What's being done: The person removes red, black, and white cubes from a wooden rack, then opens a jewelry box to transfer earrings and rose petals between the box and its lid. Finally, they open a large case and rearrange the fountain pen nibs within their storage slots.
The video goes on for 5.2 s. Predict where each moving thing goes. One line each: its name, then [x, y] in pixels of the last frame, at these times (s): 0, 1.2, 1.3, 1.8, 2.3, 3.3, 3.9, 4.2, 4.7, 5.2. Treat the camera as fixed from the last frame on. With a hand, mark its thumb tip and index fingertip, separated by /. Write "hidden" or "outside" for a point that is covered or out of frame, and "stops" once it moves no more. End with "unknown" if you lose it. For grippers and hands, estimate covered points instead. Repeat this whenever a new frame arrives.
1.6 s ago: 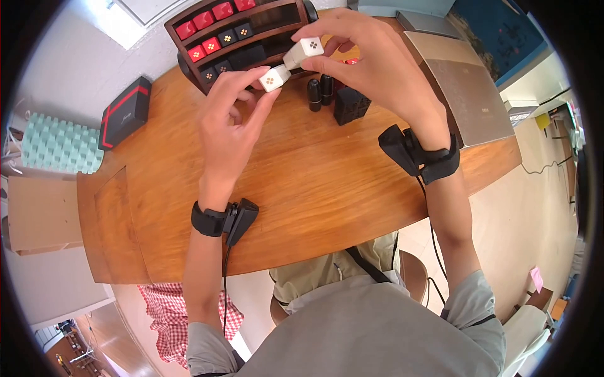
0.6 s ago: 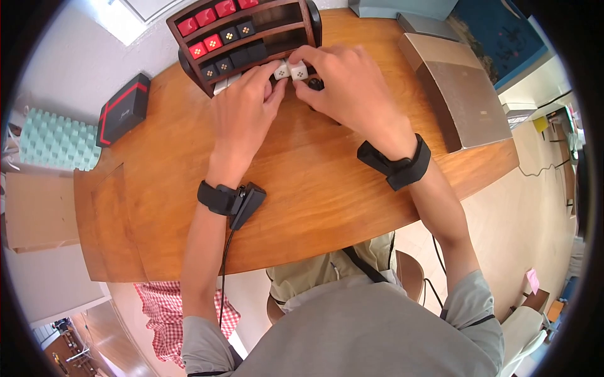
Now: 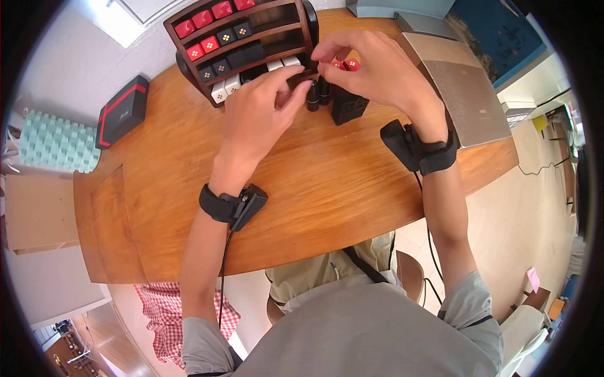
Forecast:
round black lipstick: [312, 96] [269, 45] [273, 51] [271, 52] [274, 52] [272, 47] stops
round black lipstick: [324, 90] [295, 34] [288, 44] [287, 43] [291, 42] [296, 41] stops
square black lipstick: [343, 107] [343, 107] [343, 107] [343, 107] [343, 107] [338, 98] [266, 26] [266, 28] [265, 27] [262, 23]
square black lipstick: [357, 106] [357, 106] [357, 106] [357, 106] [357, 106] [355, 93] [327, 37] [304, 30] [286, 24] [283, 17]
left hand: [303, 86]/[296, 70] [274, 55]/[271, 39] [275, 59]/[274, 42] [273, 61]/[271, 44] [275, 62]/[273, 44] [338, 108]/[334, 89] [264, 42]/[261, 15] [260, 39]/[259, 16] [257, 49]/[258, 19] [265, 50]/[266, 18]
right hand: [326, 65]/[323, 52] [316, 31]/[313, 14] [304, 45]/[299, 29] [301, 49]/[297, 38] [310, 51]/[295, 47] [354, 106]/[348, 84] [342, 50]/[339, 20] [313, 52]/[313, 21] [290, 38]/[278, 12] [326, 36]/[305, 8]

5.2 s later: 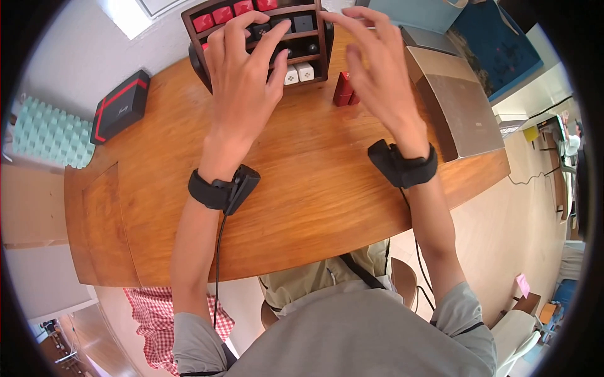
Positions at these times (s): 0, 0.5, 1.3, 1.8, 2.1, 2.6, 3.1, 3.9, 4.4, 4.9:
red square lipstick: [343, 90] [343, 90] [318, 42] [282, 13] [278, 8] outside outside stops
red square lipstick: [355, 98] [362, 85] [360, 49] [329, 12] [317, 3] outside outside stops
wooden tiered rack: [261, 41] [261, 41] [261, 41] [261, 41] [261, 41] [261, 41] [261, 41] [257, 41] [257, 28] [251, 18]
left hand: [283, 53]/[289, 21] [336, 98]/[343, 76] [320, 53]/[316, 31] [277, 25]/[275, 1] [278, 19]/outside [277, 29]/outside [203, 65]/[170, 40] [202, 87]/[195, 74] [206, 69]/[202, 57] [204, 54]/[201, 45]
right hand: [343, 45]/[328, 16] [349, 92]/[348, 71] [339, 66]/[342, 36] [330, 32]/outside [306, 17]/outside [308, 15]/outside [331, 28]/[328, 9] [322, 62]/[321, 41] [314, 46]/[312, 34] [306, 32]/[311, 25]

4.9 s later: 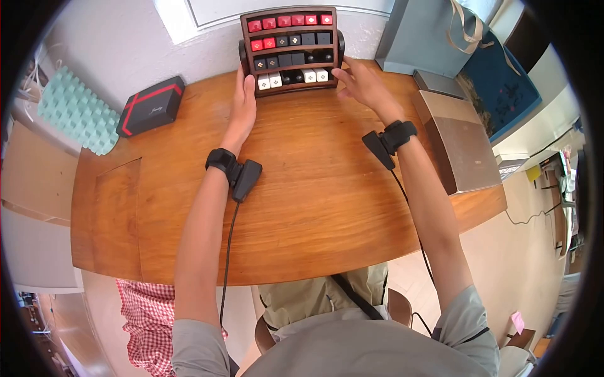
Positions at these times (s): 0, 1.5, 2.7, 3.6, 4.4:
black box lid with red ribbon: [151, 106] [151, 106] [153, 104] [279, 143] [325, 154]
right hand: [335, 71]/[339, 65] [330, 64]/[342, 65] [352, 92]/[344, 109] [339, 105]/[335, 105] [348, 114]/[358, 109]

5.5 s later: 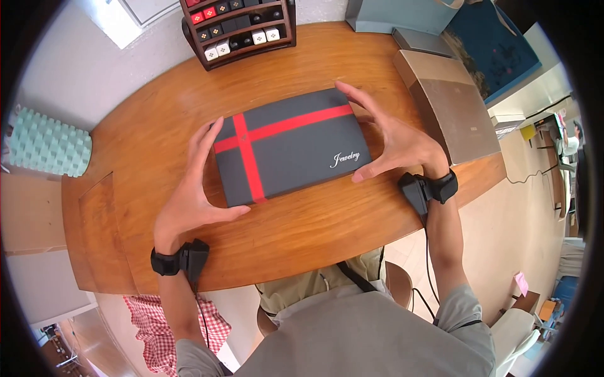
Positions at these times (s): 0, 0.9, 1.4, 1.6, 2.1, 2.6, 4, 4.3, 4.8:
black box lid with red ribbon: [292, 146] [265, 144] [230, 102] [144, 143] [158, 178] [173, 175] [226, 199] stops
round stud earring: hidden hidden hidden [236, 136] [236, 136] [236, 136] hidden hidden [225, 157]
round stud earring: hidden hidden hidden [245, 133] [245, 133] [245, 133] [245, 133] [245, 151] [247, 180]
left hand: [247, 211]/[223, 119] [114, 167]/[182, 111] [153, 145]/[153, 129] [122, 201]/[120, 187] [128, 221]/[121, 214] [179, 242]/[171, 229] [273, 144]/[269, 139] [271, 150]/[265, 142] [218, 156]/[215, 153]
right hand: [355, 180]/[338, 86] [349, 136]/[338, 80] [355, 105]/[336, 104] [346, 107]/[335, 101] [348, 103]/[344, 89] [345, 116]/[341, 100] [291, 138]/[293, 127] [286, 141]/[287, 131] [288, 138]/[288, 127]

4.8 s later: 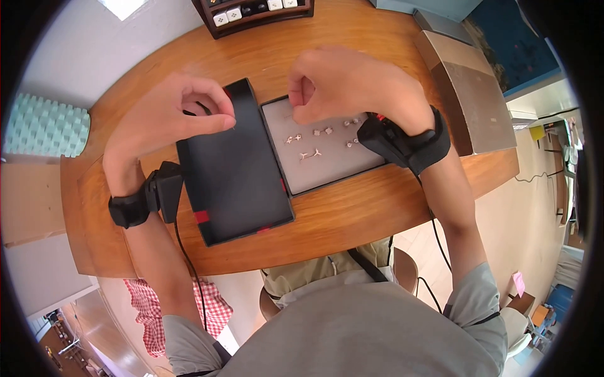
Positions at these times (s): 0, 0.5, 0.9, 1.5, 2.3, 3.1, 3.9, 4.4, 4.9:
round stud earring: [259, 154] [260, 185] [256, 223] stops
silver stud earring: [304, 156] [304, 156] [304, 156] [304, 156] [304, 156] [304, 156] [303, 157] [290, 144] [245, 147]
left hand: [226, 125]/[222, 122] [227, 118]/[226, 114] [284, 149]/[283, 137] [276, 142]/[274, 133] [231, 110]/[228, 106] [278, 142]/[277, 132] [293, 148]/[291, 143] [276, 143]/[273, 138] [251, 105]/[251, 93]
right hand: [306, 107]/[306, 96] [271, 162]/[270, 154] [306, 131]/[307, 118] [304, 135]/[305, 122] [305, 136]/[299, 127] [321, 133]/[320, 115] [325, 142]/[320, 135] [332, 149]/[330, 150] [302, 107]/[297, 98]

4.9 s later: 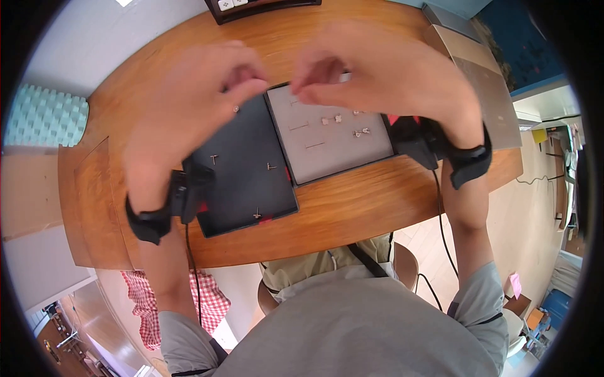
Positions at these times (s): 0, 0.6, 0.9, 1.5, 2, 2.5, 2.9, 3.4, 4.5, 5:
silver stud earring: [247, 133] [196, 139] [196, 139] [196, 139] [196, 139] [196, 139] [196, 139] [196, 139] hidden hidden
square stud earring: [325, 121] [335, 121] hidden hidden hidden hidden hidden [208, 194] stops
left hand: [255, 88]/[255, 77] [322, 129]/[315, 116] [283, 114]/[274, 104] [296, 102]/[300, 87] [329, 98]/[334, 78] [335, 85]/[331, 76] [332, 77]/[329, 70] [225, 120]/[221, 115] [353, 113]/[348, 105] [237, 143]/[234, 140]
right hand: [310, 91]/[305, 82] [347, 116]/[348, 104] [350, 123]/[351, 116] [341, 72]/[337, 62] [354, 79]/[353, 66] [357, 82]/[358, 73] [364, 83]/[361, 80] [323, 92]/[321, 85] [376, 107]/[373, 96] [378, 109]/[376, 102]

